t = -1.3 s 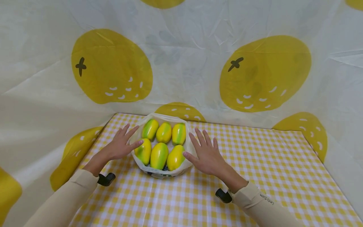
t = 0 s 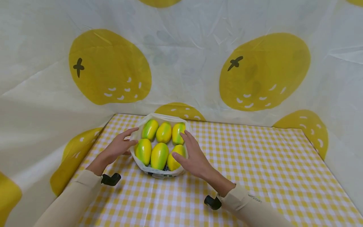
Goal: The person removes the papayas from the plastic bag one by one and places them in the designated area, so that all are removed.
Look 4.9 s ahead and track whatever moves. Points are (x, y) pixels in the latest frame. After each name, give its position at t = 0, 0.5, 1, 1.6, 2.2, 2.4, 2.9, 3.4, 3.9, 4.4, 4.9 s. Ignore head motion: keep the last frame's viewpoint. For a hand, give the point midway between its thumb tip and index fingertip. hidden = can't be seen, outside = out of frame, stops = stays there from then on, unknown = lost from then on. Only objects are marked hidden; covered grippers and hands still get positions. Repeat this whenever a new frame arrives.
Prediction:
yellow-green papaya: (176, 158) (176, 158) (176, 158) (176, 158) (175, 156) (175, 156) (175, 155) (177, 154) (180, 149) (185, 145) (197, 140)
right hand: (179, 143) (178, 148) (179, 151) (176, 153) (175, 153) (176, 154) (176, 155) (178, 151) (181, 147) (186, 142) (198, 138)

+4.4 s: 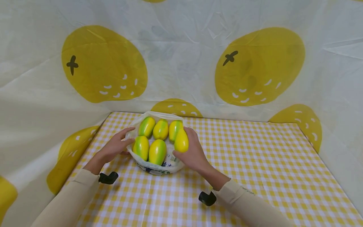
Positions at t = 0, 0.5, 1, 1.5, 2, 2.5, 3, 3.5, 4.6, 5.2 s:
yellow-green papaya: (181, 141) (193, 136) (203, 134) (211, 132) (218, 130) (222, 129) (228, 128) (232, 127) (243, 126) (247, 125)
right hand: (182, 139) (194, 134) (205, 132) (212, 131) (219, 129) (224, 128) (229, 128) (234, 126) (244, 125) (249, 124)

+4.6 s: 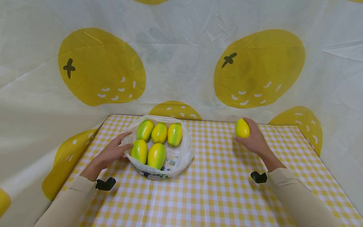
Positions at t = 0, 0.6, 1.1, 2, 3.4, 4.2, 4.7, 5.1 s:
yellow-green papaya: (243, 129) (248, 128) (253, 128) (261, 129) (268, 131) (268, 134) (267, 138) (269, 138)
right hand: (244, 128) (249, 127) (254, 127) (263, 128) (269, 130) (269, 132) stops

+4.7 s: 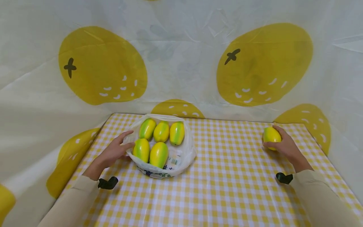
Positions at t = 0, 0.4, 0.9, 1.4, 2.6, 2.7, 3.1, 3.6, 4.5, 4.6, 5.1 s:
right hand: (274, 134) (274, 134) (276, 131) (266, 127) (242, 130) (241, 130) (235, 133) (227, 135) (214, 138) (213, 139) (205, 140)

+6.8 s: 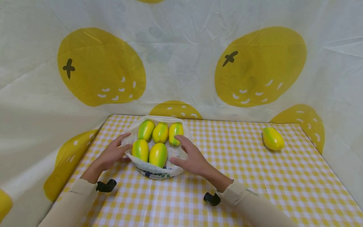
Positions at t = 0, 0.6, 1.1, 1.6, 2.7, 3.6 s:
yellow-green papaya: (158, 156) (158, 156) (156, 155) (156, 155) (165, 146) (178, 138)
right hand: (175, 148) (163, 150) (157, 150) (155, 153) (167, 144) (179, 136)

